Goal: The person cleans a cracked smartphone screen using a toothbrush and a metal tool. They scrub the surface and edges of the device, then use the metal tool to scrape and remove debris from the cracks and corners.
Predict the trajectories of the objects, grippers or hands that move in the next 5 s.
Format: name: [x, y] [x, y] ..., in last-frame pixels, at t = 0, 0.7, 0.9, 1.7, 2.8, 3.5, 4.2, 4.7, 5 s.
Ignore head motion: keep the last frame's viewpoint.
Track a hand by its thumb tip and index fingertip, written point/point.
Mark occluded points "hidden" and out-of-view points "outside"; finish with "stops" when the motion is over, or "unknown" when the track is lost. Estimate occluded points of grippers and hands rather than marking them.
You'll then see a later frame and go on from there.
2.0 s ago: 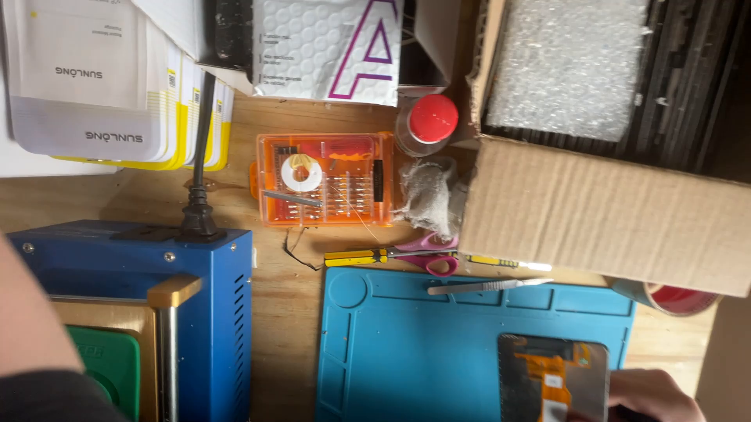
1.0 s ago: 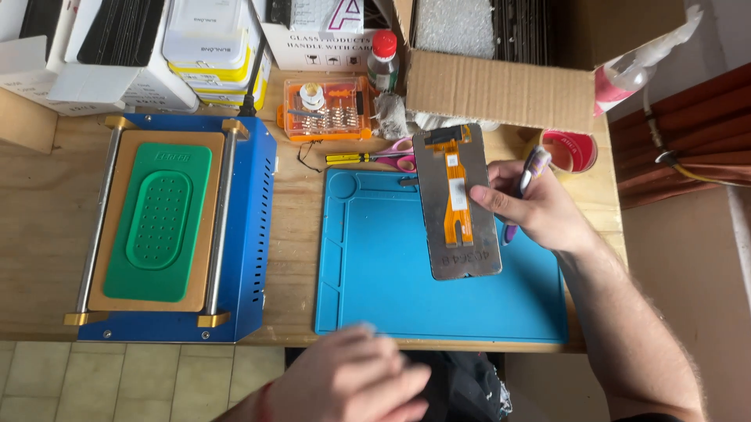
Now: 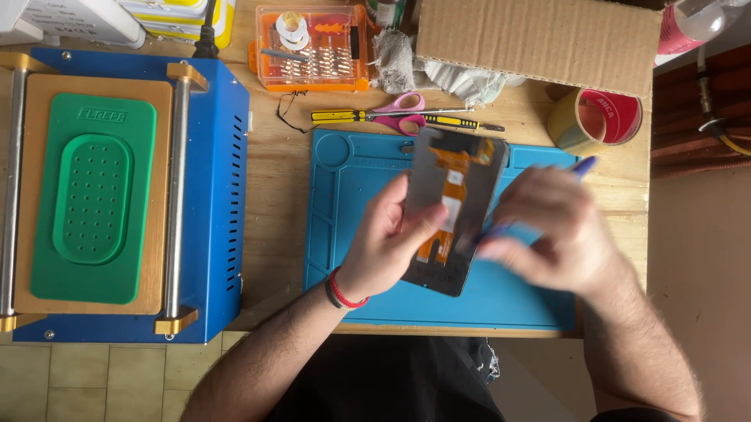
cracked smartphone screen: [453, 211] [459, 229] [457, 227] [456, 218] [467, 205] [439, 181] [379, 161] [392, 212] [383, 241]
purple toothbrush: [534, 205] [568, 225] [567, 222] [558, 216] [569, 251] [530, 165] [471, 118] [474, 113] [474, 113]
left hand: [441, 209]/[449, 182] [446, 226]/[461, 196] [446, 224]/[460, 194] [446, 225]/[443, 210] [420, 216]/[453, 215] [417, 206]/[424, 211] [368, 181]/[348, 160] [411, 220]/[380, 174] [440, 244]/[431, 223]
right hand: [485, 246]/[502, 229] [509, 235]/[503, 227] [500, 232]/[495, 230] [520, 201]/[513, 208] [478, 240]/[498, 259] [531, 190]/[521, 134] [464, 115]/[453, 99] [469, 206]/[478, 186] [461, 221]/[472, 190]

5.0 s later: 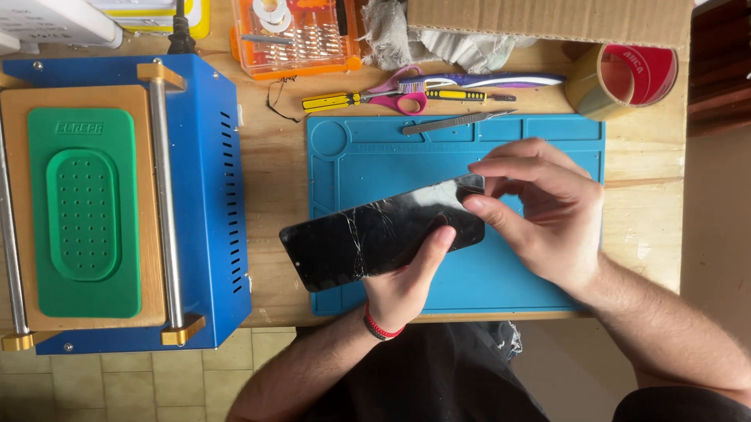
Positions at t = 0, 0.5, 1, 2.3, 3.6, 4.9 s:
cracked smartphone screen: [385, 232] [389, 230] [419, 289] [443, 317] [423, 221] [422, 161]
left hand: [447, 231]/[435, 209] [449, 228]/[448, 214] [452, 250]/[456, 225] [467, 275]/[470, 257] [475, 251]/[479, 226] [412, 245]/[411, 178]
right hand: [468, 205]/[478, 171] [466, 203]/[484, 171] [480, 217]/[495, 191] [499, 223]/[516, 207] [470, 228]/[459, 221] [479, 200]/[510, 182]

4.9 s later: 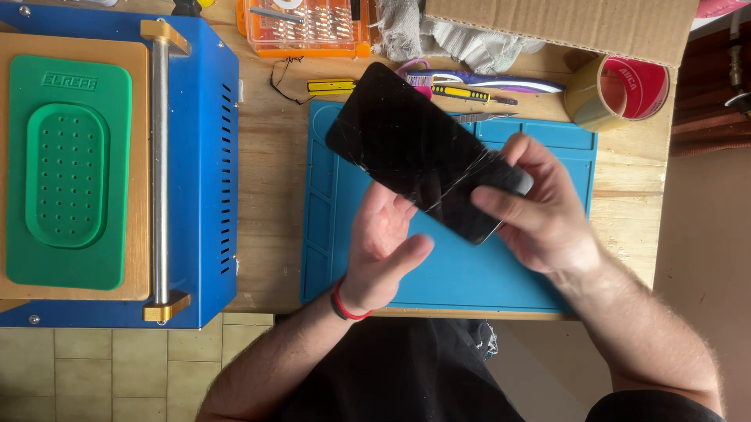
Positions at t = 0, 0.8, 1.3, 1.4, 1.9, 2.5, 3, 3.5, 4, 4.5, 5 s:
cracked smartphone screen: [425, 152] [375, 164] [417, 184] [411, 180] [411, 158] [395, 151] [415, 157] [417, 162] [424, 167] [432, 171] [429, 173]
purple toothbrush: [487, 82] [543, 142] [523, 179] [544, 189] [495, 184] [515, 166] [500, 181] [507, 172] [540, 161] [537, 168] [505, 189]
left hand: [413, 234]/[414, 168] [399, 185]/[376, 149] [437, 206]/[409, 204] [434, 204]/[397, 213] [427, 181]/[407, 171] [414, 172]/[394, 158] [428, 177]/[412, 157] [439, 170]/[422, 148] [447, 174]/[438, 153] [447, 176]/[441, 158] [448, 179]/[442, 160]
right hand: [479, 195]/[509, 180] [516, 138]/[517, 121] [495, 201]/[519, 186] [493, 222]/[512, 195] [458, 208]/[483, 195] [473, 181]/[499, 174] [469, 193]/[487, 187] [455, 184]/[498, 182] [480, 165]/[520, 172] [464, 182]/[504, 187] [461, 185]/[502, 193]

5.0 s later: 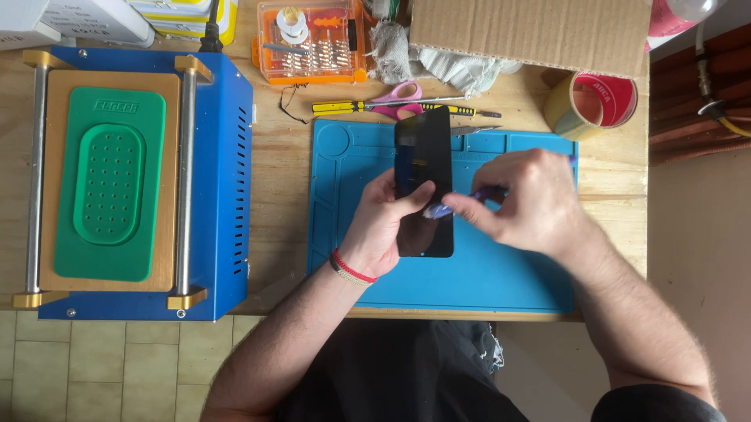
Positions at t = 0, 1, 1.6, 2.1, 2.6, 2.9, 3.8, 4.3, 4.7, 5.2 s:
cracked smartphone screen: [424, 181] [423, 177] [425, 178] [422, 180] [422, 178] [409, 166] [407, 163] [420, 170] [423, 174] [443, 246]
purple toothbrush: [493, 192] [511, 178] [515, 174] [511, 186] [505, 185] [543, 133] [554, 193] [554, 190] [563, 207] [529, 258]
left hand: [440, 184]/[435, 169] [431, 186]/[430, 169] [432, 187]/[429, 169] [434, 187]/[432, 167] [432, 186]/[431, 165] [426, 183]/[414, 149] [441, 207]/[411, 174] [450, 219]/[415, 205] [445, 213]/[413, 224] [441, 239]/[430, 211]
right hand: [451, 189]/[490, 196] [452, 192]/[494, 201] [454, 191]/[498, 200] [460, 185]/[501, 196] [454, 188]/[497, 203] [563, 116]/[517, 163] [488, 244]/[488, 228] [492, 225]/[502, 230] [480, 216]/[484, 202] [504, 220]/[487, 206]

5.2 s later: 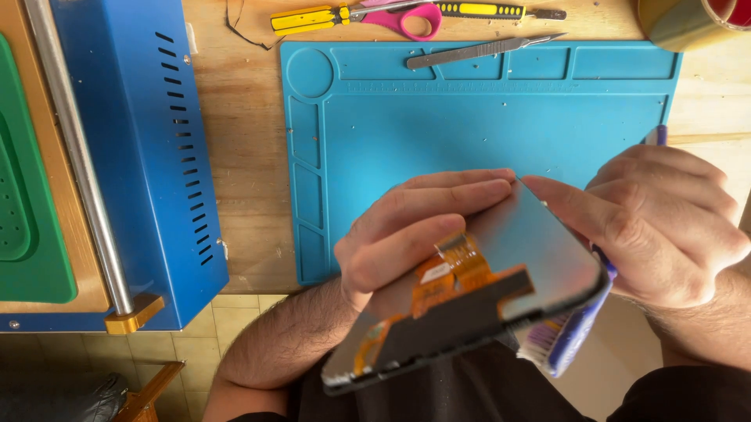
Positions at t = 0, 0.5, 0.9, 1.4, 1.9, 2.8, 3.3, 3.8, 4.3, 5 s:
cracked smartphone screen: [469, 287] [452, 261] [400, 108] [422, 101] [441, 114] [449, 131] [451, 127] [374, 149] [404, 223] [427, 240]
purple toothbrush: [601, 270] [588, 270] [646, 90] [616, 119] [610, 123] [570, 143] [567, 153] [587, 190] [605, 220] [588, 245]
left hand: [467, 269]/[449, 227] [467, 237]/[450, 216] [443, 147]/[395, 83] [448, 132]/[424, 73] [461, 136]/[448, 93] [467, 139]/[456, 120] [468, 134]/[452, 117] [428, 183]/[389, 178] [451, 203]/[443, 202] [454, 216]/[428, 230]
right hand: [565, 208]/[537, 180] [544, 230]/[556, 217] [603, 92]/[601, 109] [537, 145]/[589, 116] [522, 145]/[579, 134] [510, 168]/[562, 150] [505, 180]/[554, 162] [496, 207]/[508, 157] [492, 188]/[506, 174] [503, 210]/[534, 186]

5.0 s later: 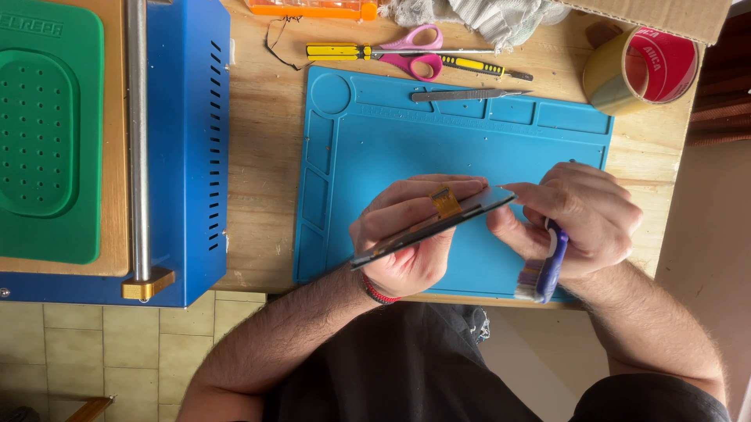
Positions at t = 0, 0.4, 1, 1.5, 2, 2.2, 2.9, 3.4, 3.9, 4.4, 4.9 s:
cracked smartphone screen: [437, 223] [419, 169] [394, 115] [430, 127] [430, 129] [431, 131] [434, 133] [443, 140] [449, 150] [457, 152] [453, 147]
purple toothbrush: [555, 240] [538, 243] [537, 139] [538, 174] [535, 177] [535, 172] [546, 155] [541, 168] [567, 158] [535, 179] [668, 100]
left hand: [458, 207]/[441, 212] [446, 187]/[413, 191] [419, 142]/[386, 99] [454, 156]/[431, 112] [452, 152]/[432, 111] [453, 155]/[435, 112] [456, 155]/[438, 102] [460, 156]/[447, 115] [470, 160]/[460, 118] [473, 164]/[467, 119] [472, 161]/[448, 140]
right hand: [491, 211]/[514, 195] [479, 202]/[501, 199] [484, 163]/[510, 160] [492, 193]/[537, 181] [483, 195]/[532, 185] [477, 190]/[535, 184] [498, 169]/[544, 166] [500, 186]/[547, 179] [503, 181]/[559, 176] [485, 207]/[541, 195] [593, 86]/[599, 92]

